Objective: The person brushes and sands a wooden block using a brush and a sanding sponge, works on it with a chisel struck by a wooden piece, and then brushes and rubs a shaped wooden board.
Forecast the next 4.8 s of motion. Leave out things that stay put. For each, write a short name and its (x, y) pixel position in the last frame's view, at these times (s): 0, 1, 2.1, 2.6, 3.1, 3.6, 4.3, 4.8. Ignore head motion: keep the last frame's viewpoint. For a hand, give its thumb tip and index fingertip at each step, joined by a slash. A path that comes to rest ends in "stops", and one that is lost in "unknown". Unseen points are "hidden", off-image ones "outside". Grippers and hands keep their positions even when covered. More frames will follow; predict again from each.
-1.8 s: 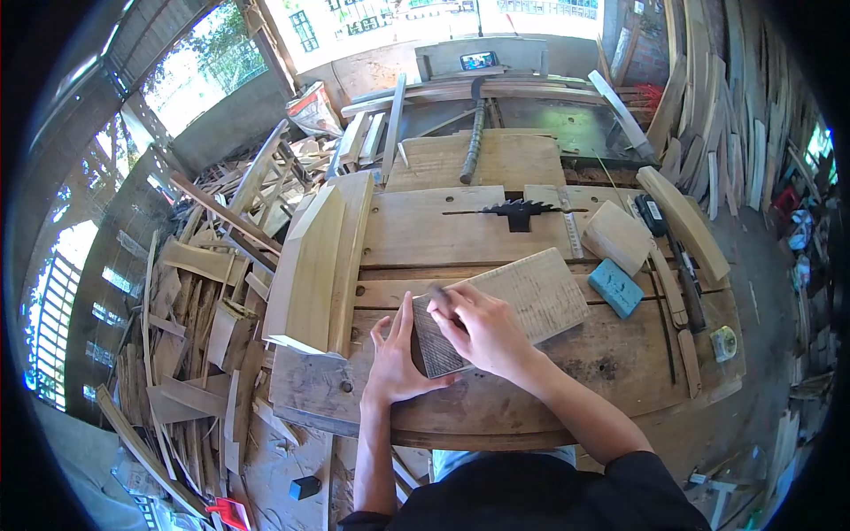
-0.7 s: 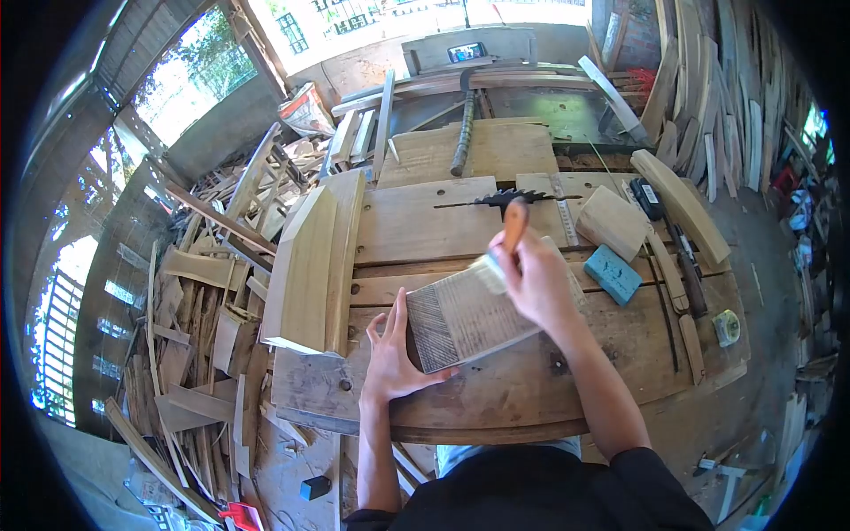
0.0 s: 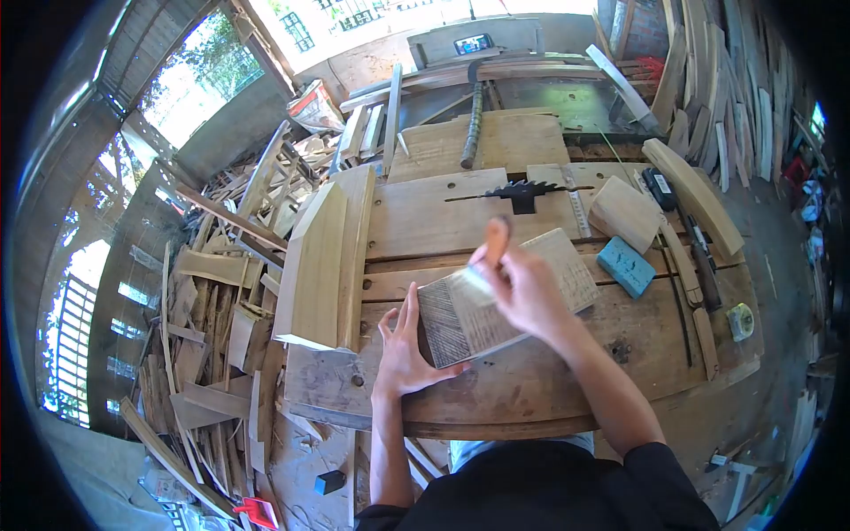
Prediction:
paintbrush with orange wooden handle: (489, 263) (532, 234) (569, 276) (462, 327) (535, 227) (443, 281) (440, 303) (530, 234)
right hand: (482, 265)/(482, 261) (529, 234)/(534, 228) (579, 285)/(569, 267) (457, 340)/(458, 329) (534, 230)/(538, 222) (440, 294)/(445, 284) (446, 315)/(440, 303) (523, 236)/(525, 227)

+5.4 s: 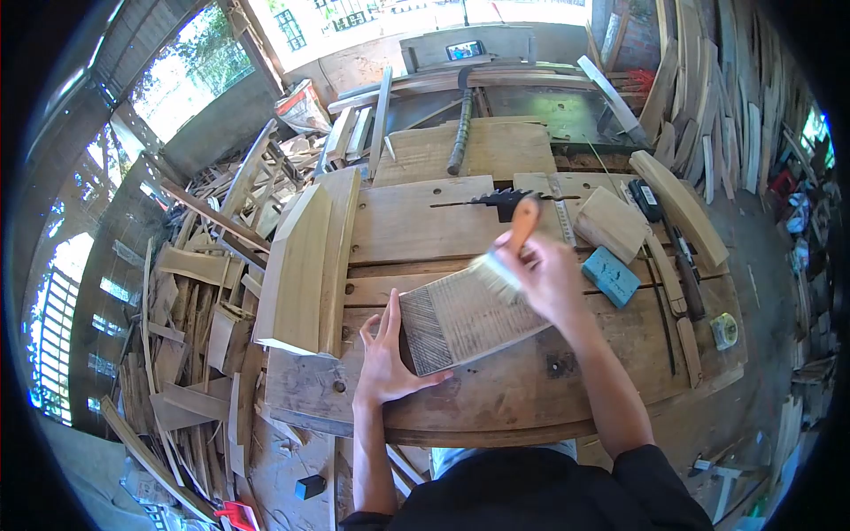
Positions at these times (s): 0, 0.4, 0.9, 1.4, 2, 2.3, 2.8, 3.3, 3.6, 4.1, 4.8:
paintbrush with orange wooden handle: (511, 252) (405, 297) (515, 230) (405, 322) (441, 323) (446, 323) (566, 287) (432, 351) (514, 253) (389, 341) (526, 340)
right hand: (500, 252)/(502, 246) (418, 304)/(417, 294) (517, 236)/(520, 229) (412, 329)/(414, 317) (458, 333)/(450, 318) (447, 332)/(446, 323) (565, 284)/(564, 278) (441, 367)/(426, 357) (507, 260)/(508, 251) (402, 340)/(395, 330) (523, 352)/(512, 343)

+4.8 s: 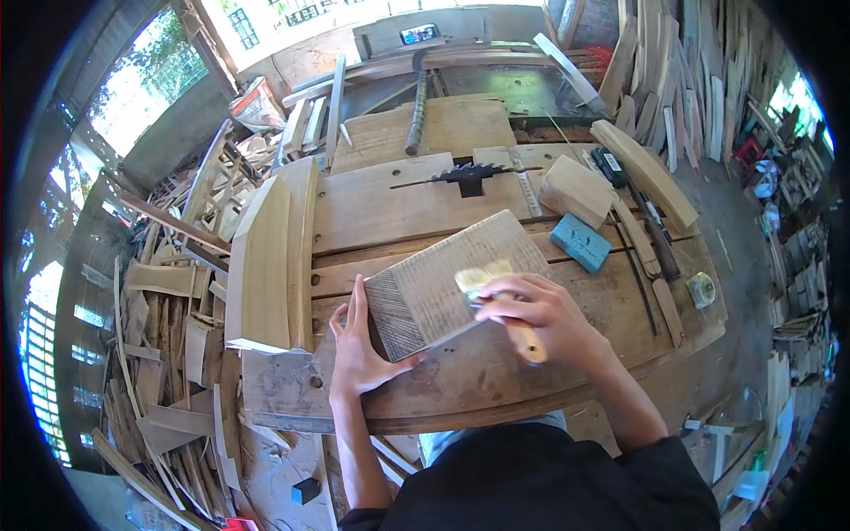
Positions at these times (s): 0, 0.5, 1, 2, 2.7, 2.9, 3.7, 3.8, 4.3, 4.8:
paintbrush with orange wooden handle: (502, 311) (608, 305) stops
blue sanding sponge: (580, 243) (580, 243) (578, 241) (450, 221) (450, 224) (384, 304) (409, 275) (444, 232) (377, 295) (477, 252)
right hand: (500, 324)/(487, 316) (626, 307)/(609, 272) (582, 263)/(586, 203) (441, 229)/(438, 191) (440, 236)/(434, 198) (384, 334)/(358, 300) (406, 291)/(387, 258) (437, 242)/(426, 208) (375, 323)/(355, 288) (473, 273)/(462, 233)

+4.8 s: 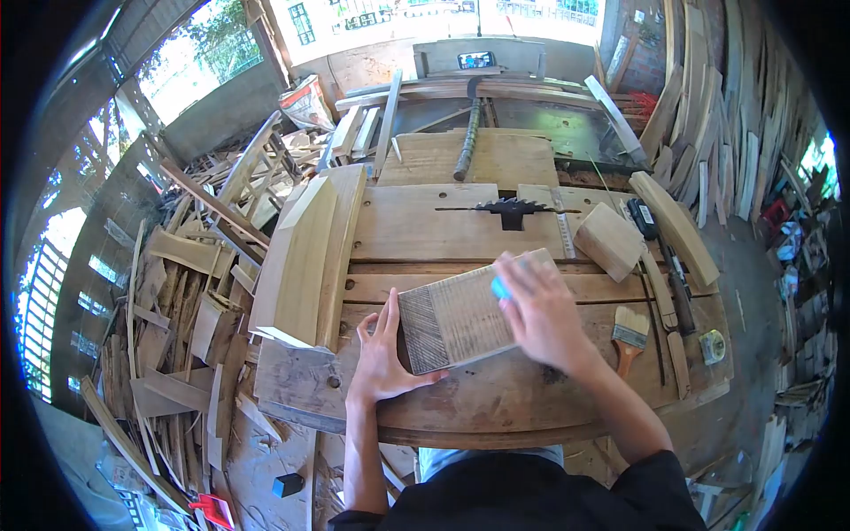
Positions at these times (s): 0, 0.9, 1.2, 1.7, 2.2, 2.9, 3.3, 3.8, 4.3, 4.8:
blue sanding sponge: (514, 284) (517, 247) (445, 333) (441, 309) (414, 298) (478, 307) (448, 282) (517, 250) (433, 303) (480, 253)
right hand: (506, 303)/(502, 264) (500, 264)/(497, 228) (446, 364)/(420, 327) (447, 321)/(433, 279) (407, 321)/(393, 285) (474, 329)/(463, 285) (438, 301)/(433, 261) (503, 267)/(502, 229) (428, 323)/(419, 282) (467, 266)/(472, 231)

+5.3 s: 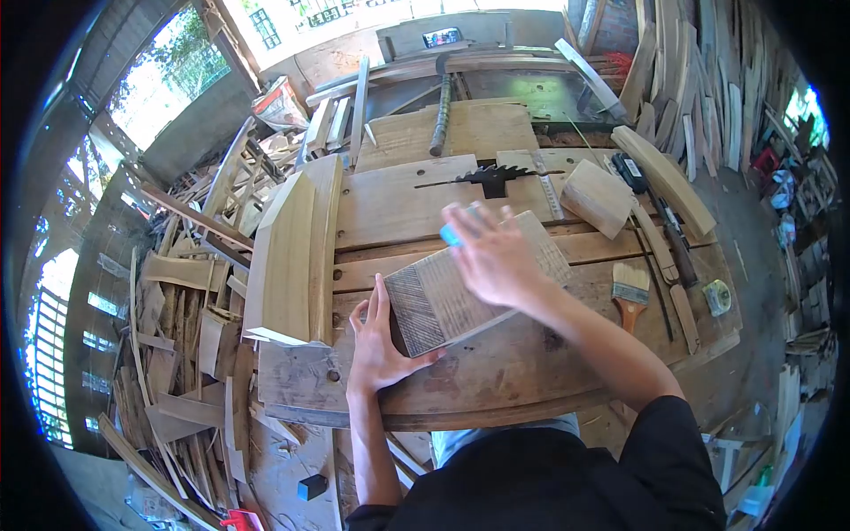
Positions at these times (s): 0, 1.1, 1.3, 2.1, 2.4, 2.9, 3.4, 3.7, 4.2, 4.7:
blue sanding sponge: (464, 234) (483, 240) (434, 307) (427, 302) (515, 232) (418, 284) (449, 262) (463, 270) (483, 273) (542, 243)
right hand: (457, 246)/(453, 209) (473, 257)/(469, 217) (431, 341)/(409, 296) (422, 330)/(406, 286) (503, 247)/(497, 205) (416, 308)/(401, 267) (445, 284)/(437, 241) (461, 296)/(445, 252) (475, 300)/(472, 253) (527, 263)/(526, 219)

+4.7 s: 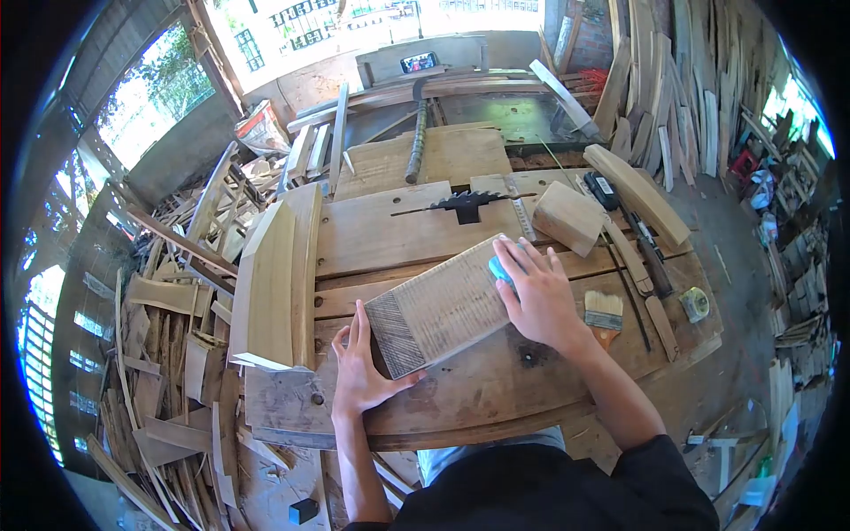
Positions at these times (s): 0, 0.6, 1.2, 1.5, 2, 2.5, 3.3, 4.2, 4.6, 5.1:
blue sanding sponge: (511, 265) (424, 289) (389, 319) (467, 231) (459, 299) (512, 316) (416, 279) (437, 281) (401, 277) (484, 292)
left hand: (423, 378)/(355, 300) (422, 378)/(355, 302) (418, 380)/(358, 303) (425, 380)/(353, 302) (461, 356)/(409, 268) (537, 348)/(531, 295) (450, 302)/(431, 245) (468, 295)/(453, 254) (430, 291)/(423, 249) (507, 318)/(501, 271)
right hand: (499, 286)/(497, 244) (421, 309)/(407, 270) (391, 347)/(367, 312) (457, 247)/(457, 213) (514, 227)/(505, 206) (528, 277)/(517, 243) (522, 254)/(519, 254) stops

